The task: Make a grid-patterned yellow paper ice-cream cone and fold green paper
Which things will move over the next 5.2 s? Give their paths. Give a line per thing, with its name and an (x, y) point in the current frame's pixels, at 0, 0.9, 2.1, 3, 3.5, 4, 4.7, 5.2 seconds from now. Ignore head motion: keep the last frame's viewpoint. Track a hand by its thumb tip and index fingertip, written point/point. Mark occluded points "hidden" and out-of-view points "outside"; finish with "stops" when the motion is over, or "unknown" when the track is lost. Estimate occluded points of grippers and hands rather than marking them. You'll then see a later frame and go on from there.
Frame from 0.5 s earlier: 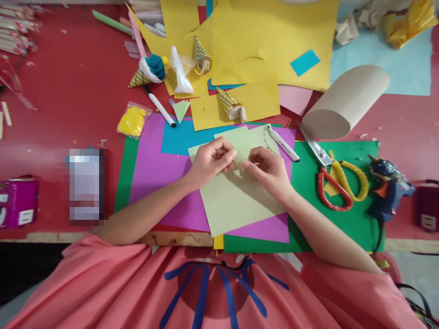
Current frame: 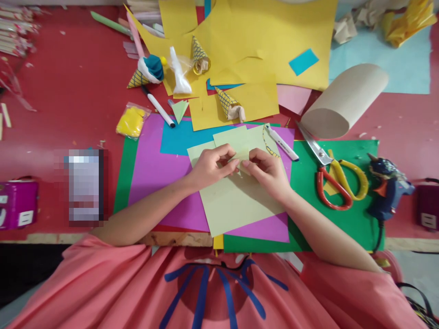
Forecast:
left hand: (240, 162)/(231, 164) (239, 163)/(244, 160) (237, 151)/(234, 159) (236, 157)/(234, 162) (243, 164)/(228, 169) (238, 162)/(229, 168) (236, 155)/(228, 166) (238, 156)/(231, 163)
right hand: (242, 161)/(253, 168) (247, 161)/(248, 165) (246, 155)/(249, 160) (240, 163)/(247, 164) (246, 159)/(251, 163) (240, 164)/(244, 162) (240, 162)/(249, 172) (238, 163)/(244, 175)

